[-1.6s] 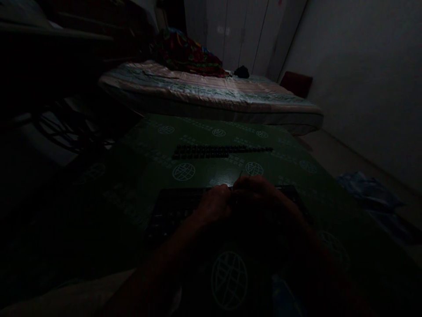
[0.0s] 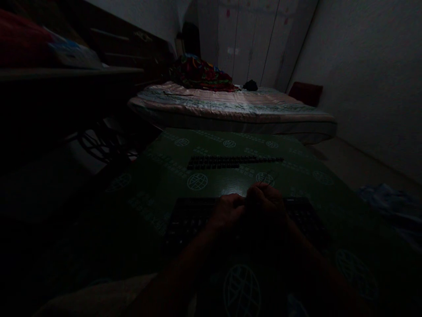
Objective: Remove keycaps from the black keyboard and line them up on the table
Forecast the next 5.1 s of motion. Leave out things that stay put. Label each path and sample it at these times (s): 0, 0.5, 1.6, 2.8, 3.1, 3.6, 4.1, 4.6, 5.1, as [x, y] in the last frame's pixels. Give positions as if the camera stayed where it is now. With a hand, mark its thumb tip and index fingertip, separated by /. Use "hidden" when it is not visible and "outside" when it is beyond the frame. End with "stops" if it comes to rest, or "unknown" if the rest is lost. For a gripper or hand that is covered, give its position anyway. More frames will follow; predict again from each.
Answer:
black keycap: hidden [236, 192] [241, 167] stops
thin metal prying tool: [259, 184] hidden hidden hidden hidden hidden hidden [262, 189] [271, 187]
left hand: [247, 209]/[249, 207] [237, 196]/[234, 194] [232, 198]/[233, 201] [244, 212]/[245, 211] [250, 217]/[251, 212] [253, 215]/[254, 212] [251, 215]/[251, 213] [247, 216]/[250, 212] [253, 214]/[253, 214]
right hand: [252, 190]/[252, 197] [241, 201]/[234, 195] [243, 169]/[242, 166] [276, 172]/[266, 178] [264, 197]/[262, 200] [262, 202]/[259, 204] [255, 207]/[254, 209] [253, 199]/[254, 204] [260, 193]/[261, 199]

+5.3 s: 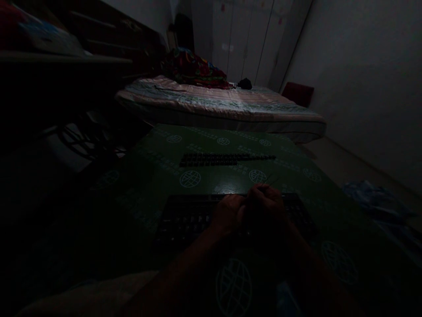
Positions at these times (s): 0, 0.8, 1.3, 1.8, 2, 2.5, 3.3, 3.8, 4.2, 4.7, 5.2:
black keycap: hidden [232, 188] [242, 166] [240, 164] stops
thin metal prying tool: [266, 184] hidden hidden hidden hidden hidden hidden hidden [259, 203] hidden hidden
left hand: [244, 208]/[247, 205] [232, 193]/[228, 191] [227, 190]/[227, 192] [229, 194]/[229, 197] [228, 195]/[229, 198] [229, 195]/[229, 199] [240, 203]/[241, 203] [247, 210]/[248, 209] [250, 212]/[253, 210] [254, 212]/[256, 211] [247, 212]/[249, 207]
right hand: [251, 191]/[252, 194] [235, 196]/[230, 191] [242, 168]/[241, 167] [241, 166]/[239, 163] [240, 166]/[239, 163] [240, 165]/[238, 161] [275, 166]/[268, 177] [264, 185]/[263, 190] [262, 196]/[262, 196] [256, 201]/[256, 203] [252, 200]/[252, 204]

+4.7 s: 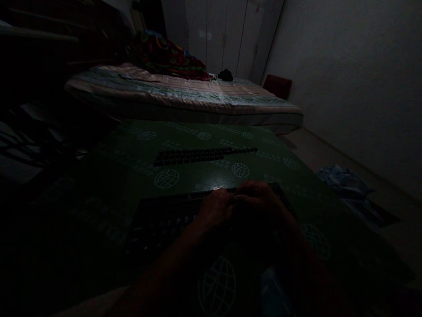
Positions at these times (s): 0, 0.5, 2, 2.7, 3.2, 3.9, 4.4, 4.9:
black keycap: hidden hidden [218, 184] [224, 159] [224, 158] stops
left hand: [236, 209]/[238, 207] [229, 209]/[231, 204] [219, 190]/[217, 188] [212, 188]/[212, 188] [213, 192]/[215, 192] [214, 191]/[215, 190] [222, 196]/[223, 196] [231, 207]/[231, 206]
right hand: [236, 198]/[237, 199] [232, 197]/[233, 200] [226, 192]/[219, 188] [226, 160]/[226, 159] [227, 161]/[224, 159] [227, 155]/[227, 155] [258, 165]/[254, 171] [252, 197]/[247, 196]

